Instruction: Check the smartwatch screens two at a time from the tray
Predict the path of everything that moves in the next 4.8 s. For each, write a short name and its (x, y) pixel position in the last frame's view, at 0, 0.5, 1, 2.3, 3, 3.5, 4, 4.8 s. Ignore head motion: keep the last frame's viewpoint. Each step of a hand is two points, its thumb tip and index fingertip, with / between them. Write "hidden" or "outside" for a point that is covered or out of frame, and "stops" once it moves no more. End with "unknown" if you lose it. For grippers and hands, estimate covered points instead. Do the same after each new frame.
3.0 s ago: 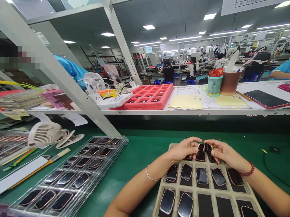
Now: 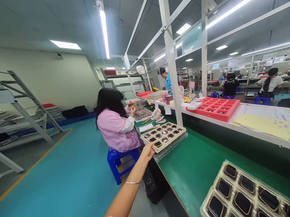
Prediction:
rose-gold smartwatch body: hidden hidden hidden (264, 176) (259, 180) (259, 180) (261, 181) (259, 177)
rose-gold smartwatch body: hidden hidden hidden (286, 191) outside (289, 200) outside (285, 199)
left hand: (157, 141)/(157, 140) (156, 144)/(150, 149) (217, 166)/(223, 165) (265, 174)/(271, 173) (265, 177)/(269, 181) (269, 185)/(271, 183) (270, 185)/(271, 184) (268, 189)/(268, 181)

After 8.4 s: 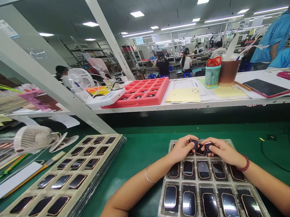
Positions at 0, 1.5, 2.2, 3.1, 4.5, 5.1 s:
rose-gold smartwatch body: (193, 144) (193, 143) (193, 142) (194, 142) (200, 144) (200, 144)
left hand: (198, 143)/(199, 141) (197, 147)/(198, 138) (198, 148)/(198, 137) (199, 149)/(198, 138) (201, 147)/(198, 135) (200, 147)/(198, 135)
right hand: (208, 146)/(202, 146) (208, 148)/(201, 142) (209, 149)/(202, 143) (210, 151)/(202, 142) (208, 155)/(201, 142) (209, 158)/(201, 141)

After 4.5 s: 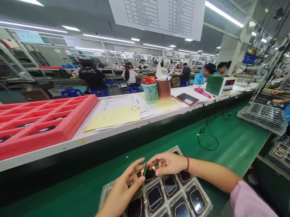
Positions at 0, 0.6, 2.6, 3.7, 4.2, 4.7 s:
rose-gold smartwatch body: (150, 174) (150, 174) (150, 174) (138, 181) (141, 173) (140, 168)
left hand: (145, 174)/(144, 160) (144, 174)/(144, 160) outside (133, 189)/(134, 183) (139, 174)/(140, 164) (140, 164)/(141, 161)
right hand: (153, 180)/(146, 167) (153, 184)/(145, 167) (149, 169)/(149, 166) (149, 175)/(147, 177) unknown

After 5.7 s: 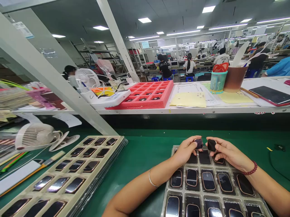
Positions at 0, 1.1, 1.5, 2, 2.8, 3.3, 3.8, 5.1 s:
rose-gold smartwatch body: (198, 143) (199, 147) (198, 147) (198, 148) (198, 147) (197, 149) (198, 146) (196, 149)
rose-gold smartwatch body: (212, 145) (213, 149) (213, 150) (213, 151) (213, 151) (213, 151) (214, 148) (212, 151)
left hand: (199, 142)/(202, 137) (202, 148)/(203, 143) (203, 148)/(203, 144) (203, 149)/(203, 144) (199, 152)/(202, 143) (200, 145)/(203, 144) (202, 149)/(202, 141) (203, 150)/(203, 146)
right hand: (213, 145)/(207, 139) (210, 150)/(206, 147) (210, 151)/(207, 148) (210, 151)/(206, 148) (212, 155)/(207, 149) (213, 150)/(206, 148) (213, 148)/(208, 143) (211, 151)/(206, 148)

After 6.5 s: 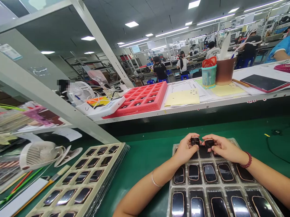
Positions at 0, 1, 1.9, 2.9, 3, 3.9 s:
right hand: (212, 149)/(203, 140) (213, 149)/(203, 140) (211, 148)/(203, 142) (209, 148)/(206, 143) (210, 148)/(206, 142) (210, 145)/(209, 147)

